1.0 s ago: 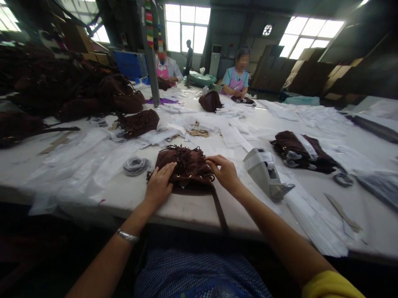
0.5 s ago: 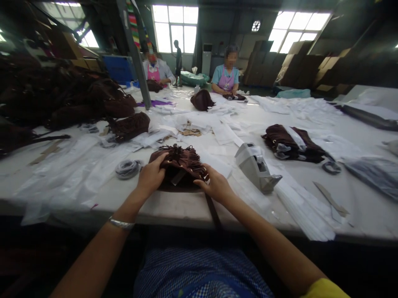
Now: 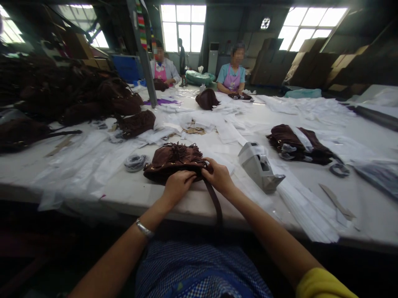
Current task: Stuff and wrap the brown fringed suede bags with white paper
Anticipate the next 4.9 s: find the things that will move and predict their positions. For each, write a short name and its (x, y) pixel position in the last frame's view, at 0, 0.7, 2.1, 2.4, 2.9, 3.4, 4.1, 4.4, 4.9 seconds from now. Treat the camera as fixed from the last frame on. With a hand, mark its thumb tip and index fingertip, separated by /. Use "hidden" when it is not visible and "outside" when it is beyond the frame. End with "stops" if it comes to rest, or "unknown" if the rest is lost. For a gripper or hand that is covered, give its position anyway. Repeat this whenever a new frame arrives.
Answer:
brown fringed suede bag: (176, 163) (177, 163) (180, 166) (179, 169) (178, 168) (176, 165) (179, 168) (181, 172) (181, 172)
left hand: (194, 177)/(197, 176) (193, 180)/(197, 179) (168, 184)/(171, 180) (160, 193)/(164, 193) (155, 181)/(146, 169) (144, 181)/(145, 163) (150, 185)/(141, 166) (198, 221)/(200, 216) (224, 237)/(218, 223)
right hand: (203, 170)/(202, 159) (207, 166)/(207, 166) (209, 172)/(209, 169) (209, 171)/(208, 169) (204, 175)/(206, 163) (208, 178)/(203, 164) (213, 182)/(205, 171) (219, 219)/(208, 216) (225, 229)/(213, 221)

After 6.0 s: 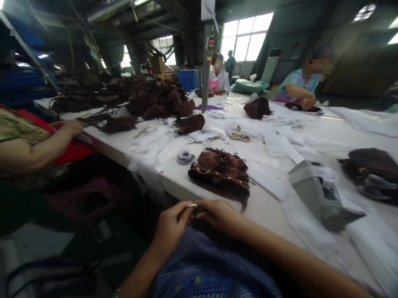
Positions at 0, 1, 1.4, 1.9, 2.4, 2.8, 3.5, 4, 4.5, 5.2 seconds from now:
long white paper sleeve: hidden hidden hidden (143, 135) (138, 134) (165, 187) (180, 204) (187, 204) (181, 205) (182, 209)
left hand: (193, 209)/(196, 206) (173, 136)/(171, 136) (142, 137)/(138, 136) (142, 137)/(138, 138) (142, 129)/(142, 129) (170, 192)/(169, 185) (184, 202)/(181, 200) (190, 203)/(188, 199) (185, 201)/(183, 201) (196, 205)/(193, 201)
right hand: (199, 217)/(194, 209) (207, 189)/(203, 195) unknown

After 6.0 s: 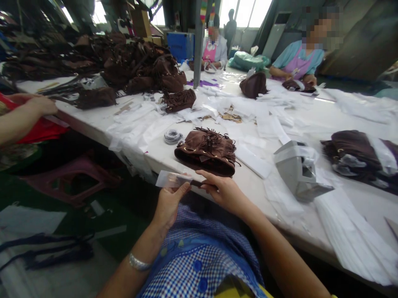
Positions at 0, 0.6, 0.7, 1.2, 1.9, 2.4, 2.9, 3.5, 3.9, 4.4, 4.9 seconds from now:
long white paper sleeve: (173, 180) (172, 176) (165, 174) (185, 177) (193, 182) (200, 182) (194, 187) (206, 179) (207, 183) (209, 191) (210, 195)
left hand: (190, 183)/(186, 175) (191, 181)/(189, 176) (189, 179)/(187, 174) (206, 187)/(203, 178) (206, 181)/(205, 176) (216, 185)/(216, 183) (202, 196)/(205, 188) (188, 177)/(189, 174) (198, 184)/(203, 176) (204, 191)/(202, 181) (203, 200)/(209, 193)
right hand: (204, 186)/(196, 172) (204, 189)/(200, 173) (207, 189)/(203, 173) (217, 185)/(209, 179) (213, 184)/(205, 173) (216, 177)/(209, 169) (208, 191)/(201, 183) (224, 185)/(218, 175) (207, 188)/(204, 178) (212, 193)/(210, 181) (210, 202)/(207, 189)

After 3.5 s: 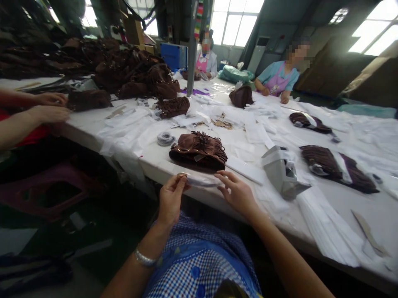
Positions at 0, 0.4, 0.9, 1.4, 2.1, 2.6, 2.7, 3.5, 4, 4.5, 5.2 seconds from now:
long white paper sleeve: (203, 181) (205, 184) (207, 191) (209, 195) (218, 212) (222, 207) (223, 206) (227, 191) (217, 181) (217, 182) (229, 168)
left hand: (186, 179)/(186, 177) (196, 186)/(201, 177) (203, 191)/(200, 183) (202, 200)/(209, 193) (215, 212)/(216, 211) (223, 198)/(221, 198) (226, 199)/(224, 196) (221, 191)/(226, 178) (220, 183)/(218, 176) (221, 185)/(222, 184) (226, 174)/(224, 167)
right hand: (219, 186)/(214, 177) (205, 189)/(202, 179) (209, 193)/(207, 183) (209, 202)/(206, 189) (226, 220)/(221, 208) (230, 210)/(220, 198) (231, 207)/(217, 199) (230, 196)/(224, 184) (225, 190)/(223, 178) (224, 187)/(222, 181) (231, 168)/(228, 172)

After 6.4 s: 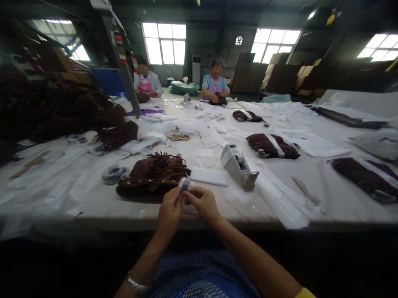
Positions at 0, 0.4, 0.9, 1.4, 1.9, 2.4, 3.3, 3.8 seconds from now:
long white paper sleeve: (185, 185) (183, 187) (178, 190) (180, 190) (175, 185) (173, 179) (178, 183) (183, 183)
small white paper strip: hidden hidden (162, 140) (161, 136) (188, 175) (183, 184) (179, 180) (182, 180)
left hand: (182, 195)/(184, 185) (179, 195)/(184, 184) (174, 199)/(178, 188) (176, 200)/(179, 189) (171, 189)/(168, 178) (172, 182)/(168, 176) (178, 189)/(174, 179) (178, 191)/(180, 181)
right hand: (183, 192)/(185, 197) (182, 194)/(183, 198) (169, 145)/(163, 143) (164, 138)/(163, 139) (191, 173)/(190, 176) (187, 187)/(188, 184) (182, 190)/(180, 182) (181, 193)/(180, 189)

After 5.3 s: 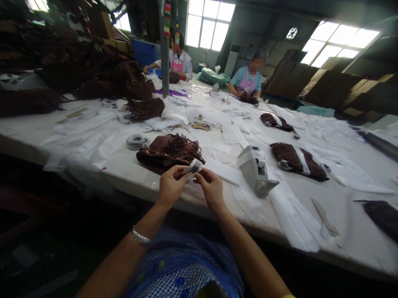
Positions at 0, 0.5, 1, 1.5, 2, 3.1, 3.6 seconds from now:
long white paper sleeve: (195, 167) (198, 167) (198, 170) (202, 167) (205, 168) (203, 169) (202, 164)
small white paper strip: (193, 166) (194, 169) (197, 170) (201, 166) (204, 167) (203, 168) (203, 163)
left hand: (194, 174)/(190, 168) (194, 177)/(193, 169) (193, 175)/(191, 174) (194, 181)/(197, 167) (200, 177)/(200, 169) (202, 178)/(197, 170) (202, 171)/(197, 165)
right hand: (196, 174)/(195, 168) (197, 174)/(198, 169) (195, 177)/(197, 174) (198, 173)/(200, 174) (205, 175)/(203, 171) (281, 175)/(279, 177) (271, 190)/(270, 195)

